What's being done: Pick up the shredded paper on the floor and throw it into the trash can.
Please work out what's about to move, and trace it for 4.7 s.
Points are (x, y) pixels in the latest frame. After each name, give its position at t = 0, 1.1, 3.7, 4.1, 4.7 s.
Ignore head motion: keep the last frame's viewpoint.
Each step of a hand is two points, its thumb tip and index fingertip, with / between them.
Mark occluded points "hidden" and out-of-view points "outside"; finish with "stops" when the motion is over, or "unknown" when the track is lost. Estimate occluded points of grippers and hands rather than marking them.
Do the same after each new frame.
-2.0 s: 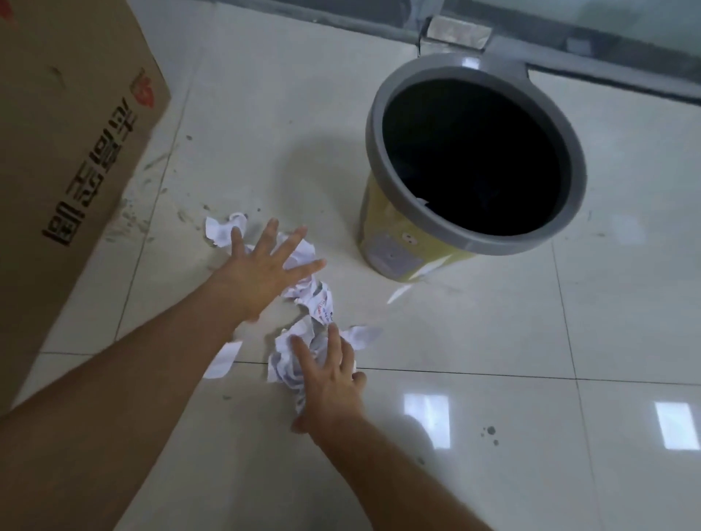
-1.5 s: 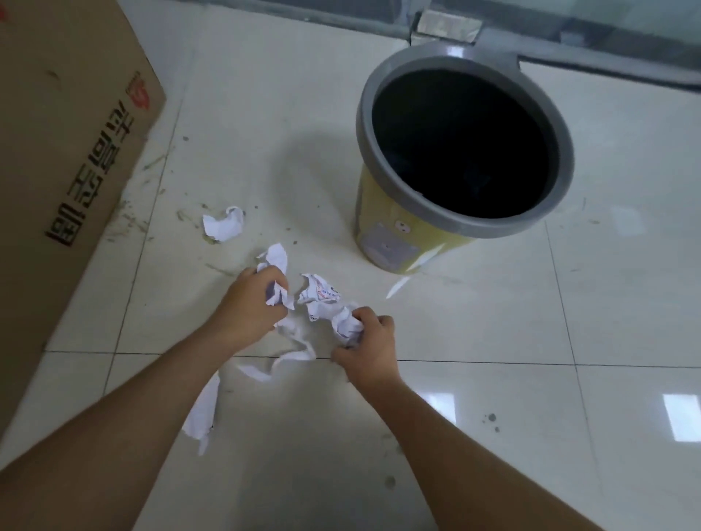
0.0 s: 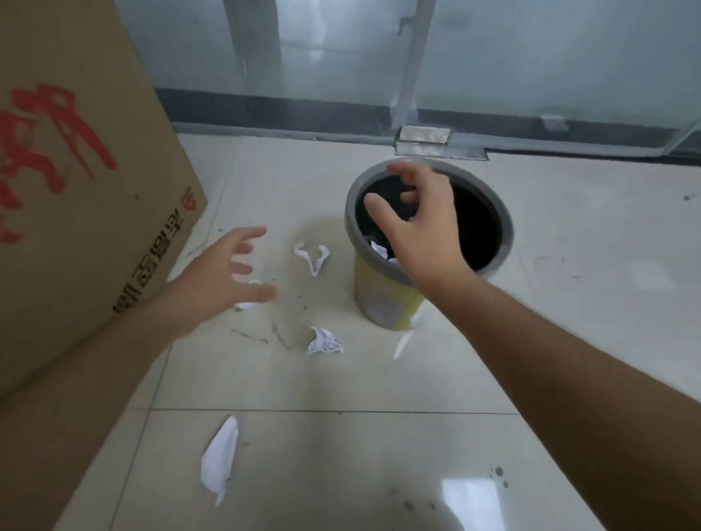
crumpled paper scrap with red print: (323, 342) (315, 359) hidden hidden hidden
thin curled white paper strip: (312, 259) (312, 259) hidden hidden (423, 194)
left hand: (292, 295)/(275, 232) (259, 318)/(252, 303) unknown
right hand: (372, 196)/(391, 165) (319, 357)/(320, 348) unknown

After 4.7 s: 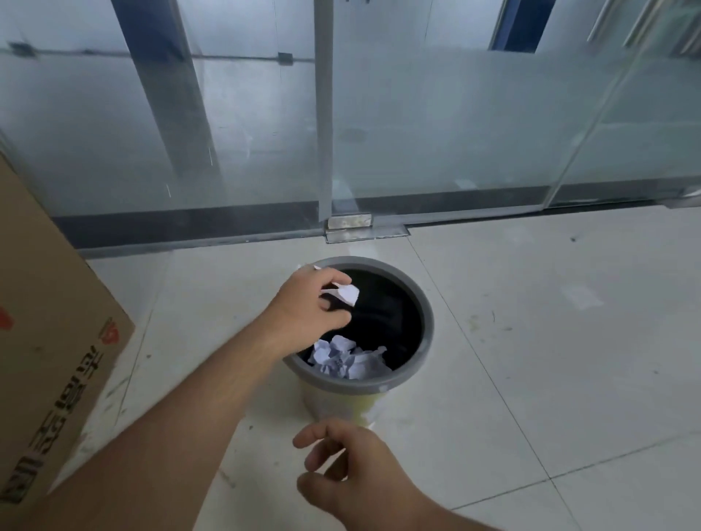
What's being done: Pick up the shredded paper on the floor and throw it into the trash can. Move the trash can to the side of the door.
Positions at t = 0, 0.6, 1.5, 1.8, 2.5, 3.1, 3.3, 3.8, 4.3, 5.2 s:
yellow trash can with gray rim: (357, 337) (357, 337) (339, 348) outside hidden hidden hidden hidden hidden outside
left hand: (349, 312)/(353, 280) (275, 305)/(241, 290) (245, 329)/(245, 317) unknown
right hand: (299, 480)/(291, 450) (415, 303)/(425, 278) (431, 324)/(420, 302) outside unknown

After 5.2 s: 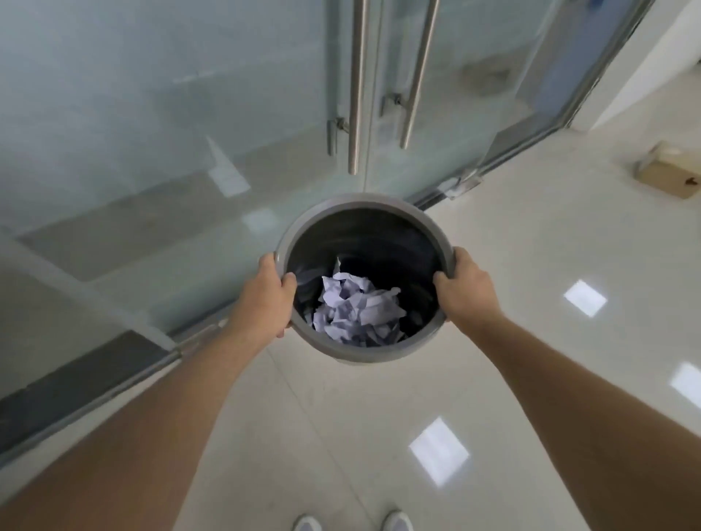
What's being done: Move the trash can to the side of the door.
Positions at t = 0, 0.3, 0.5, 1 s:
yellow trash can with gray rim: (364, 279) (356, 361) (352, 382) (350, 391)
left hand: (288, 270)/(280, 266) (310, 357)/(305, 350) (314, 377)/(310, 370) (318, 387)/(314, 379)
right hand: (442, 272)/(445, 260) (406, 359)/(409, 349) (393, 382)/(395, 374) (387, 389)/(389, 381)

